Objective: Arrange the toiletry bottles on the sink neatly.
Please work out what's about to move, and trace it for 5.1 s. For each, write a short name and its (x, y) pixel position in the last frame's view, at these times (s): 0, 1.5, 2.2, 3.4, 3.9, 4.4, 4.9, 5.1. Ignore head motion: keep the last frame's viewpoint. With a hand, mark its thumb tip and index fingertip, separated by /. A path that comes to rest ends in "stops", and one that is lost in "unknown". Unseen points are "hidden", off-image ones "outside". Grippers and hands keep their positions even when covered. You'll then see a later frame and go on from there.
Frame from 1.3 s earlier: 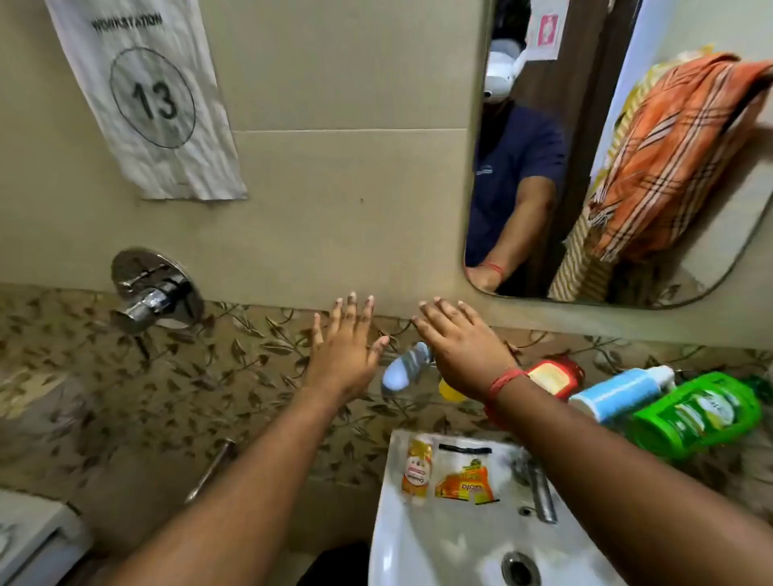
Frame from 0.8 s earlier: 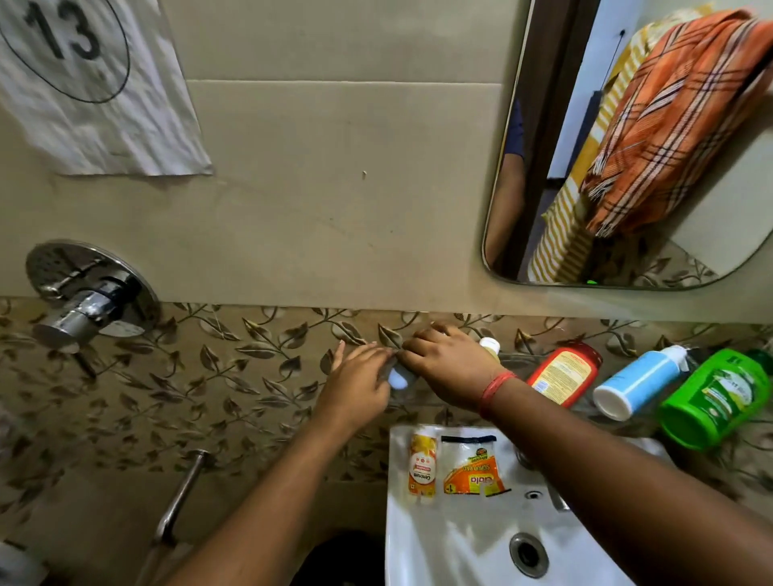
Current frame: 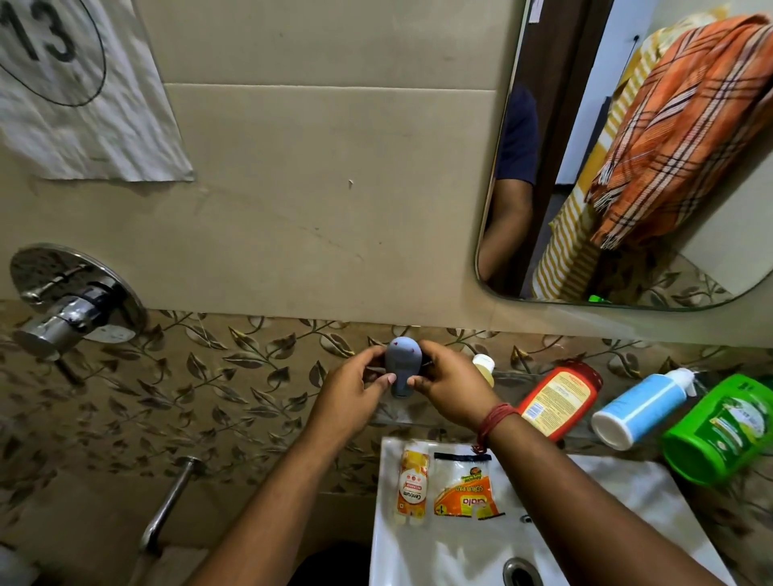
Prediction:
red shampoo bottle: (556, 405) (556, 405) (556, 405) (545, 414) (541, 429) (573, 375) (568, 360) (566, 353)
left hand: (388, 375)/(386, 345) (457, 411)/(456, 377) (478, 401)/(452, 347) (510, 421)/(515, 411) (524, 468)/(525, 426) (551, 419)/(567, 372) (542, 386)/(549, 340) (545, 380)/(548, 340)
right hand: (410, 377)/(402, 346) (482, 370)/(466, 342) (480, 375)/(467, 345) (531, 465)/(510, 409) (562, 478)/(552, 410) (581, 410)/(581, 369) (586, 389)/(575, 353) (578, 382)/(573, 349)

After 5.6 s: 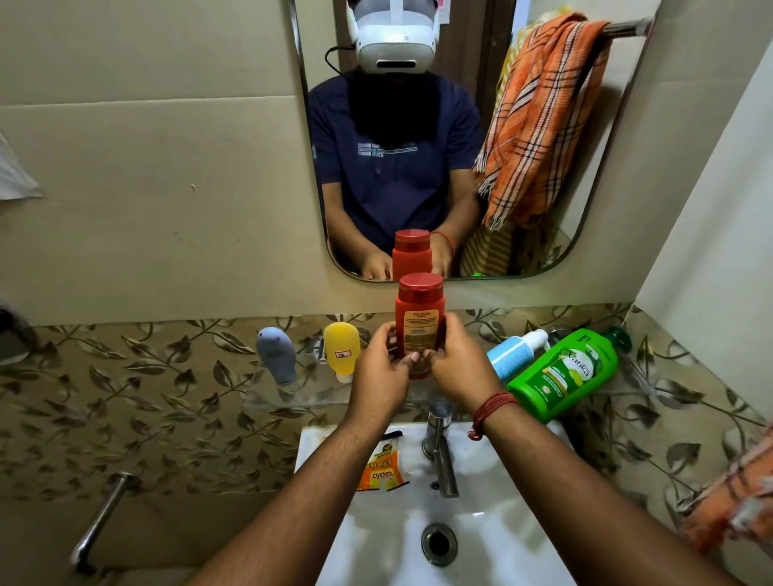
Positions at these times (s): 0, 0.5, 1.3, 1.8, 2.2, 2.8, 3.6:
light blue bottle with white pump: (508, 358) (491, 368) (505, 336) (511, 311) (495, 321) (498, 327) (500, 329)
left hand: (413, 351)/(401, 319) (468, 389)/(468, 359) (489, 374)/(475, 320) (506, 355)/(495, 303) (500, 360)/(483, 305) (497, 361)/(472, 309) (545, 386)/(539, 370)
right hand: (430, 349)/(428, 319) (519, 368)/(514, 337) (532, 382)/(534, 364) (508, 332)/(518, 303) (500, 346)/(503, 305) (517, 343)/(523, 299) (559, 390)/(561, 388)

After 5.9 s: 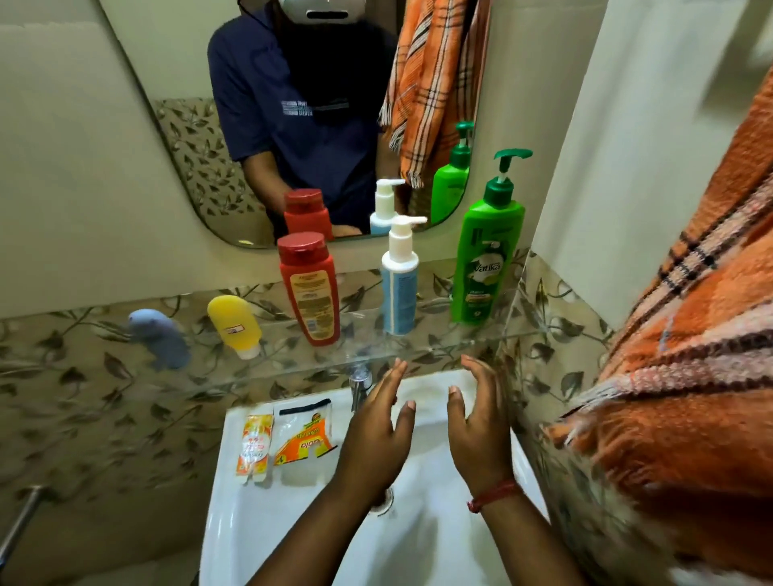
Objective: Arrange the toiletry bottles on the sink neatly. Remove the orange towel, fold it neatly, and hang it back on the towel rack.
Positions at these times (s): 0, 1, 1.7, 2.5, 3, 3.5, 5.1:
orange plaid towel: (688, 350) (688, 350) outside (569, 153) (454, 294) (311, 470) (363, 382)
left hand: (411, 399)/(405, 359) (490, 448)/(528, 310) outside (265, 123)/(373, 93) unknown
right hand: (460, 389)/(470, 358) (583, 535)/(759, 480) outside (430, 314)/(422, 281) unknown

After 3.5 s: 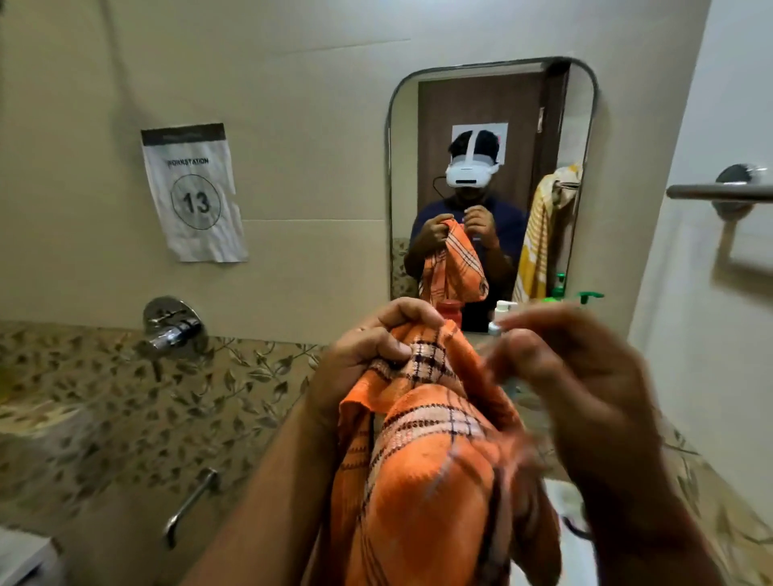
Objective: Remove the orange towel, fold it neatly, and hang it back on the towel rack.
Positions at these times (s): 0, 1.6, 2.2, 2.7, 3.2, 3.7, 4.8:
orange plaid towel: (429, 459) (468, 424) (500, 438) (449, 448) (430, 398) (407, 408) (424, 447)
left hand: (417, 361)/(448, 322) (332, 344)/(350, 320) (292, 382)/(310, 365) (367, 307)/(374, 317) (337, 206)/(376, 226) (284, 210)/(288, 221) (415, 319)/(404, 267)
right hand: (500, 354)/(483, 343) (532, 299)/(505, 298) unknown

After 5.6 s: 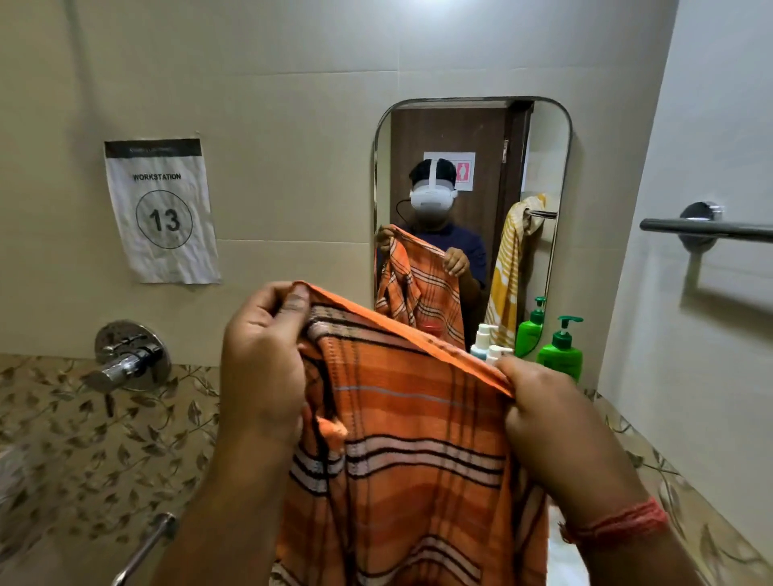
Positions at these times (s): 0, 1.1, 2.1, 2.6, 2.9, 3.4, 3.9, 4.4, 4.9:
orange plaid towel: (405, 453) (438, 474) (427, 453) (403, 472) (403, 461) (439, 453) (468, 502) (434, 455) (421, 434)
left hand: (298, 286)/(316, 298) (455, 370)/(460, 355) (380, 325)/(401, 334) (413, 340)/(424, 365) (409, 331)/(417, 359) (414, 335)/(414, 358) (393, 317)/(415, 323) (421, 391)/(420, 356) (382, 333)/(391, 316)
right hand: (512, 392)/(478, 379) (449, 350)/(438, 353) (499, 382)/(489, 339) (421, 370)/(424, 358) (446, 351)/(436, 348) (496, 374)/(485, 384) (582, 323)/(556, 332) (439, 361)/(426, 377) (424, 359)/(416, 382)

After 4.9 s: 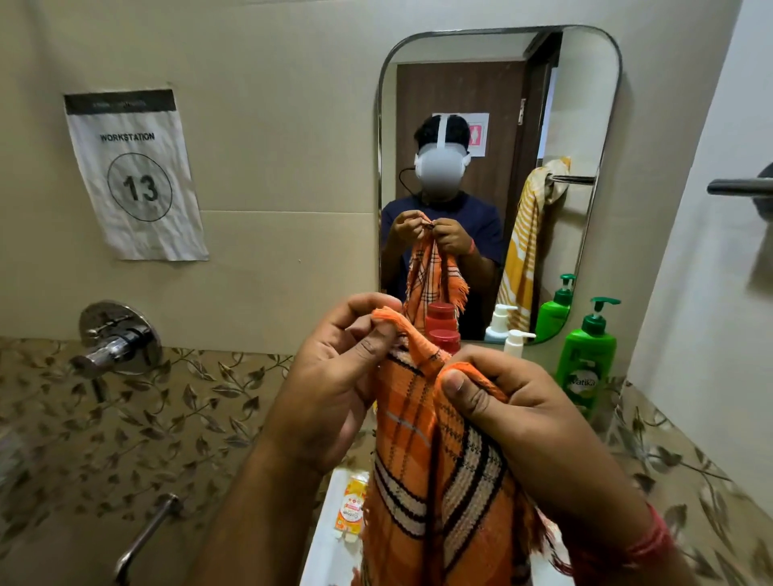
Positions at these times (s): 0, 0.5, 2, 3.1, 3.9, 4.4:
orange plaid towel: (441, 465) (430, 456) (426, 460) (421, 466) (426, 478) (426, 485)
left hand: (390, 330)/(401, 308) (402, 326)/(421, 333) (432, 334)/(458, 325) (433, 333)/(436, 340) (412, 328)/(420, 336) (400, 334)/(425, 345)
right hand: (445, 367)/(434, 393) (440, 375)/(427, 397) (428, 356)/(437, 354) (461, 353)/(440, 360) (446, 366)/(430, 339) (449, 384)/(421, 355)

